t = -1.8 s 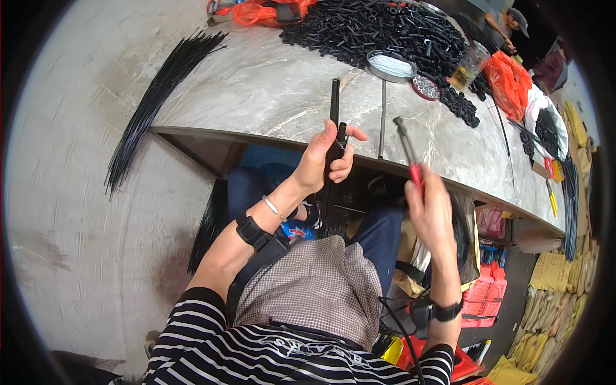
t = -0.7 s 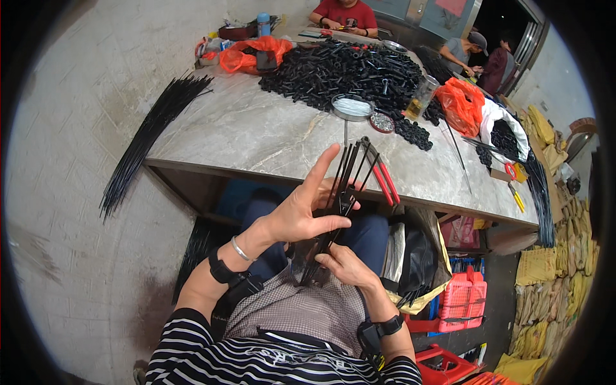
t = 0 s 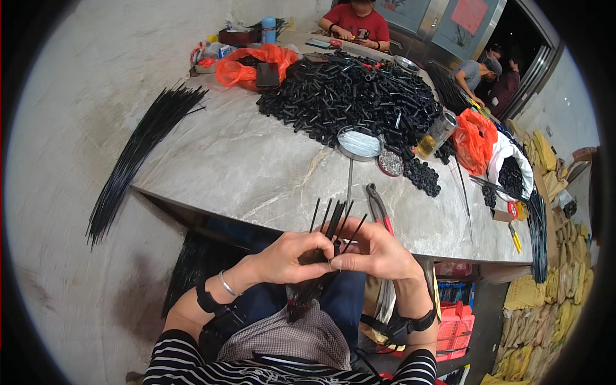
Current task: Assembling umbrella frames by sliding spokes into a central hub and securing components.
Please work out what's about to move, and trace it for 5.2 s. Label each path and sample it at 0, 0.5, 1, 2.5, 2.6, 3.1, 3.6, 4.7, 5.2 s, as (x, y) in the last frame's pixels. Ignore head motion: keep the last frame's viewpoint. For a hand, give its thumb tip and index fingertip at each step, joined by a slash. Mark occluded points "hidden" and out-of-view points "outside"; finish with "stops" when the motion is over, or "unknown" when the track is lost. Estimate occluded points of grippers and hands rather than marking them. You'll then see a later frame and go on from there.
bundle of black umbrella spokes: (319, 258) (313, 238) (309, 236) (313, 260) stops
black plastic hub sleeve: hidden hidden hidden (393, 233) (370, 235) (347, 226) (348, 233) (343, 222) (332, 222)
left hand: (327, 270)/(329, 256) (320, 249)/(320, 235) (316, 249)/(313, 235) (329, 261)/(330, 241) (334, 262)/(340, 223) (336, 257)/(332, 229) (334, 260)/(328, 243) (329, 245)/(331, 226) (322, 250)/(321, 227)
right hand: (335, 263)/(325, 227) (340, 225)/(325, 195) (387, 153)/(393, 150) (397, 231)/(400, 218) (368, 235)/(382, 224) (346, 224)/(358, 216) (346, 235)/(356, 223) (327, 256)/(329, 255) (318, 267)/(327, 259)

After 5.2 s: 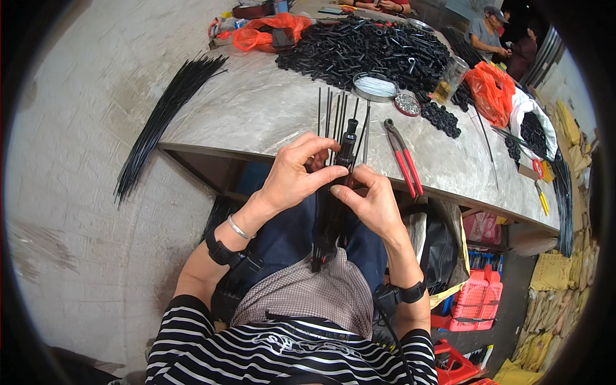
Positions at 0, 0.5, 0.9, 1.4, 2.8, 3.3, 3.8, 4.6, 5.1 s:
black plastic hub sleeve: (347, 144) (336, 148) (338, 152) (340, 150) (337, 140) (334, 137) (333, 138) (323, 144) (319, 145)
left hand: (339, 172)/(337, 148) (328, 177)/(330, 151) (328, 182)/(335, 154) (329, 178)/(338, 153) (330, 163)/(342, 149) (330, 162)/(340, 147) (325, 160)/(335, 144) (321, 169)/(332, 151) (317, 171)/(327, 147)
right hand: (336, 192)/(346, 187) (332, 183)/(342, 169) (335, 186)/(343, 179) (336, 185)/(345, 182) (339, 180)/(343, 174) (334, 174)/(339, 173) (330, 171)/(338, 173) (332, 176)/(334, 174) (327, 174)/(334, 174)

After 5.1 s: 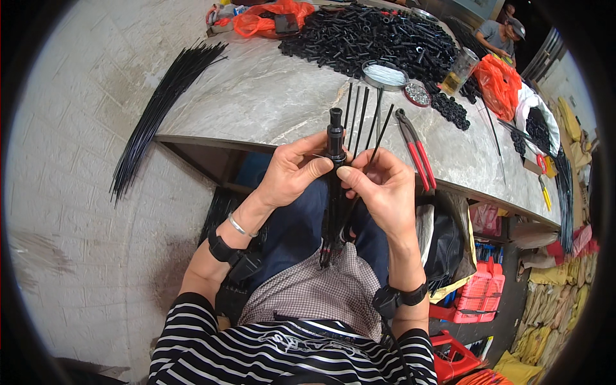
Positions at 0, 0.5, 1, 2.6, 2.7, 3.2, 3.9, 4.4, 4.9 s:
bundle of black umbrella spokes: (345, 181) (345, 180) (343, 182) (341, 181) (345, 184) (368, 203) (379, 199) stops
black plastic hub sleeve: (335, 136) (337, 137) (336, 142) (325, 151) (331, 154) (348, 178) (386, 145) (379, 142) (380, 143)
left hand: (333, 164)/(342, 138) (333, 165)/(342, 138) (330, 167)/(342, 144) (318, 174)/(334, 153) (329, 183)/(338, 161) (348, 206)/(358, 179) (372, 164)/(378, 137) (367, 165)/(375, 142) (367, 169)/(375, 144)
right hand: (344, 167)/(351, 168) (348, 170)/(351, 167) (346, 167)/(352, 168) (339, 177)/(369, 136) (341, 185)/(349, 139) (356, 209)/(352, 184) (377, 179)/(381, 172) (379, 178)/(388, 167) (384, 176)/(385, 170)

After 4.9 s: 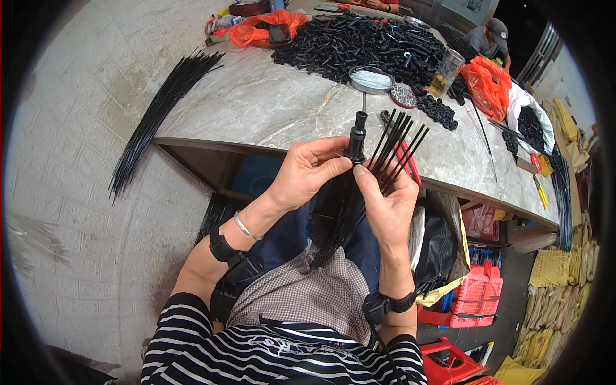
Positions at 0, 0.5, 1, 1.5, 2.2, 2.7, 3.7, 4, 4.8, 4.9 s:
bundle of black umbrella spokes: (358, 195) (360, 194) (363, 197) (362, 193) (354, 190) (353, 193) (314, 191) (310, 190) (307, 186) (306, 185)
black plastic hub sleeve: (357, 139) (359, 140) (369, 143) (363, 138) (352, 131) (351, 132) (328, 141) (325, 139) (318, 133) (315, 133)
left hand: (346, 164)/(354, 140) (348, 163)/(355, 140) (355, 167)/(357, 151) (349, 162)/(355, 142) (342, 151)/(347, 134) (344, 153)/(353, 135) (322, 171)/(328, 146) (313, 164)/(323, 140) (311, 164)/(320, 139) (305, 153)/(323, 138)
right hand: (361, 169)/(362, 164) (363, 170)/(365, 162) (370, 173)/(372, 168) (366, 168)/(366, 164) (352, 159)/(362, 158) (347, 164)/(358, 162) (331, 176)/(335, 171) (328, 170)/(332, 170) (320, 163)/(327, 162) (318, 162)/(328, 160)

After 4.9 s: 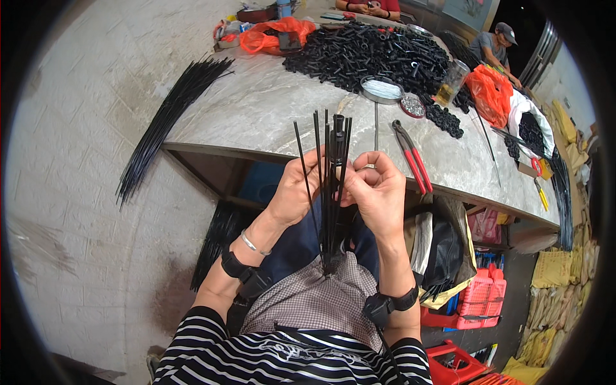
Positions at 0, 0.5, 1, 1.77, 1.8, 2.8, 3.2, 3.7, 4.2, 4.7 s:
bundle of black umbrella spokes: (329, 193) (322, 188) (329, 195) (316, 202) (316, 201) (321, 193) (320, 198) (312, 196) (304, 195) (312, 182)
black plastic hub sleeve: (338, 141) (335, 140) (349, 145) (333, 154) (333, 153) (338, 147) (341, 152) (328, 147) (313, 151) (324, 144)
left hand: (329, 161)/(345, 147) (345, 199)/(344, 149) (341, 170)/(356, 155) (332, 179)/(343, 162) (331, 179)/(342, 163) (336, 172)/(344, 155) (339, 179)/(347, 160) (330, 174)/(341, 157) (311, 173)/(326, 160) (323, 162)/(335, 152)
right hand: (342, 169)/(351, 168) (337, 169)/(347, 169) (348, 173)/(350, 175) (341, 189)/(343, 183) (340, 189)/(342, 182) (342, 187)/(348, 178) (342, 189)/(349, 184) (337, 185)/(341, 180) (335, 184)/(338, 175) (334, 177)/(339, 163)

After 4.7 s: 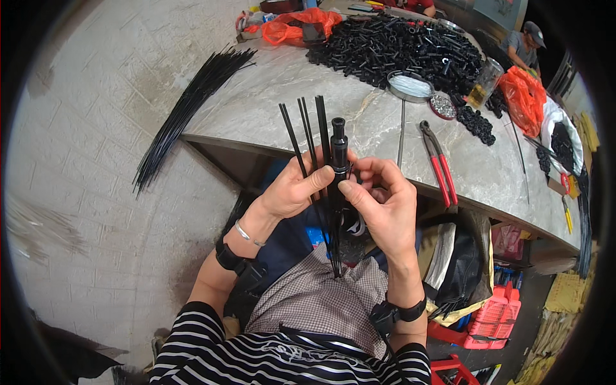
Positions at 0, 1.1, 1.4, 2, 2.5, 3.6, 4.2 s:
black plastic hub sleeve: (339, 147) (356, 144) (355, 140) (348, 142) (336, 154) (346, 144) (343, 148)
left hand: (336, 167)/(351, 156) (349, 168)/(361, 158) (351, 166)/(362, 154) (344, 166)/(357, 154) (332, 178)/(345, 165) (338, 165)/(355, 155) (332, 166)/(351, 156)
right hand: (348, 184)/(355, 169) (362, 180)/(366, 175) (360, 183)/(365, 176) (358, 178)/(359, 172) (345, 186)/(354, 181) (356, 184)/(361, 176) (354, 189)/(359, 180)

